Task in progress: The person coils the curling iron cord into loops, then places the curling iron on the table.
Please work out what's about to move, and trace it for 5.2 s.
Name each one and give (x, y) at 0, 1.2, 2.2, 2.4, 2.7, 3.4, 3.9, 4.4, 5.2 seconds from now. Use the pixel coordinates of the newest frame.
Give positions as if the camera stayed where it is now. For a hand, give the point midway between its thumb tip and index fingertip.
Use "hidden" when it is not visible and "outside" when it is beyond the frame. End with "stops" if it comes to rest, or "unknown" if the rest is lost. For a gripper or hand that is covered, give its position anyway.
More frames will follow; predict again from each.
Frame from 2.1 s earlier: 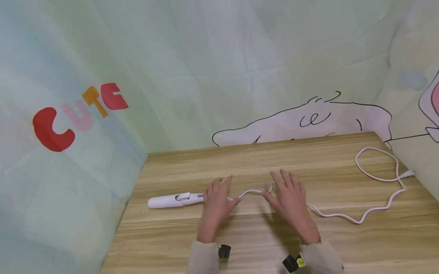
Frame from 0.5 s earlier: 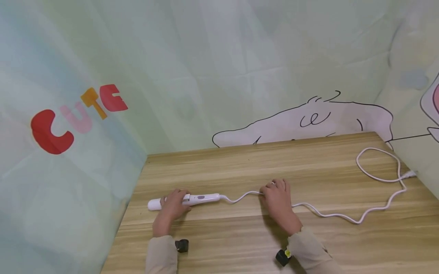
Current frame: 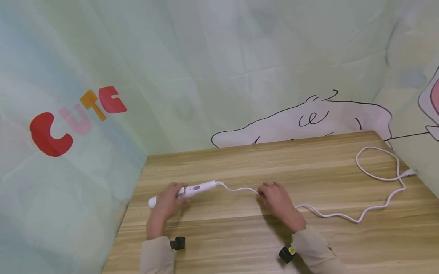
white curling iron with cord: (184, 193) (217, 195) (212, 195) (209, 191) (209, 185) (207, 182) (212, 190) (215, 200) (216, 200)
left hand: (181, 191) (214, 197) (210, 199) (210, 193) (209, 187) (207, 184) (213, 193) (214, 204) (214, 204)
right hand: (250, 194) (242, 191) (236, 180) (236, 186) (236, 191) (244, 191) (248, 186) (246, 177) (240, 181)

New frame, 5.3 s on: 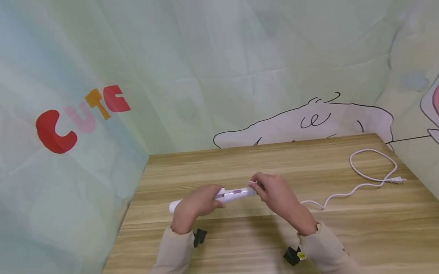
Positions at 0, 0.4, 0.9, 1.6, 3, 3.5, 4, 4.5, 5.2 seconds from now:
white curling iron with cord: (218, 197) (212, 189) (212, 189) (216, 195) (224, 209) (222, 205) (217, 197) (217, 194) (222, 200)
left hand: (215, 202) (212, 194) (211, 195) (214, 201) (220, 214) (220, 209) (216, 200) (215, 198) (219, 205)
right hand: (241, 184) (238, 199) (241, 196) (246, 189) (249, 178) (250, 185) (243, 204) (241, 211) (253, 195)

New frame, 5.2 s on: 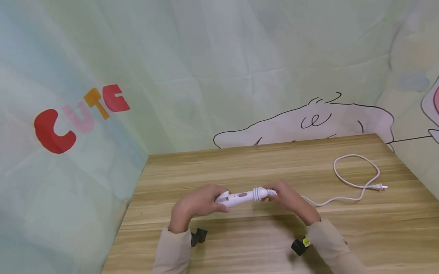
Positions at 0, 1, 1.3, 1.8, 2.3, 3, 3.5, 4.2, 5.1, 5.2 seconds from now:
white curling iron with cord: (222, 201) (227, 206) (225, 203) (220, 196) (220, 191) (226, 190) (231, 189) (234, 190) stops
left hand: (220, 205) (224, 210) (223, 206) (218, 199) (217, 195) (225, 193) (231, 192) (234, 190) stops
right hand: (253, 196) (249, 190) (247, 195) (244, 203) (241, 203) (252, 188) (256, 182) (254, 177) stops

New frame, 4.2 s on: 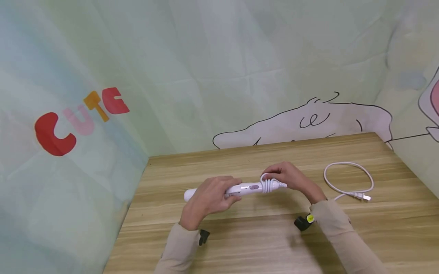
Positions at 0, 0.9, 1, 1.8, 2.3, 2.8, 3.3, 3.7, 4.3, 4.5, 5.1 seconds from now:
right hand: (254, 177) (251, 172) (251, 174) (248, 195) (250, 195) (252, 189) (255, 175) (256, 172) (251, 172) (249, 177) (249, 200)

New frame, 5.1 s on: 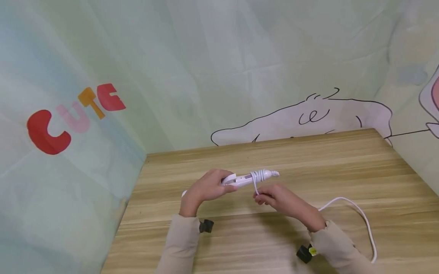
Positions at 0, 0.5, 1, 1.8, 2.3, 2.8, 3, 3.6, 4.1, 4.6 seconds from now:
white curling iron with cord: (229, 183) (232, 184) (234, 189) (237, 196) (237, 195) (232, 192) (230, 193) (229, 190) (231, 190) (241, 197)
left hand: (226, 186) (231, 188) (233, 195) (233, 200) (234, 199) (230, 196) (227, 196) (229, 192) (230, 194) (237, 201)
right hand: (247, 198) (248, 188) (255, 180) (254, 180) (251, 183) (249, 196) (250, 204) (245, 202) (252, 192) (256, 176)

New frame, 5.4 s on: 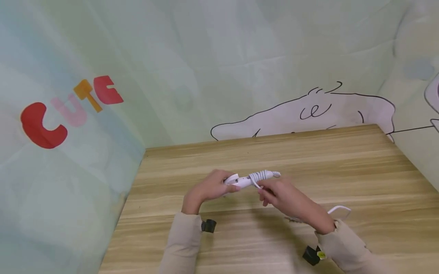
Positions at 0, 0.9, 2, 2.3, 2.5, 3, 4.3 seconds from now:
white curling iron with cord: (231, 183) (237, 190) (236, 186) (230, 182) (232, 183) (236, 191) (235, 183)
left hand: (230, 187) (234, 195) (233, 190) (227, 186) (228, 186) (233, 196) (232, 186)
right hand: (248, 192) (255, 183) (251, 180) (246, 195) (245, 203) (254, 187) (245, 204)

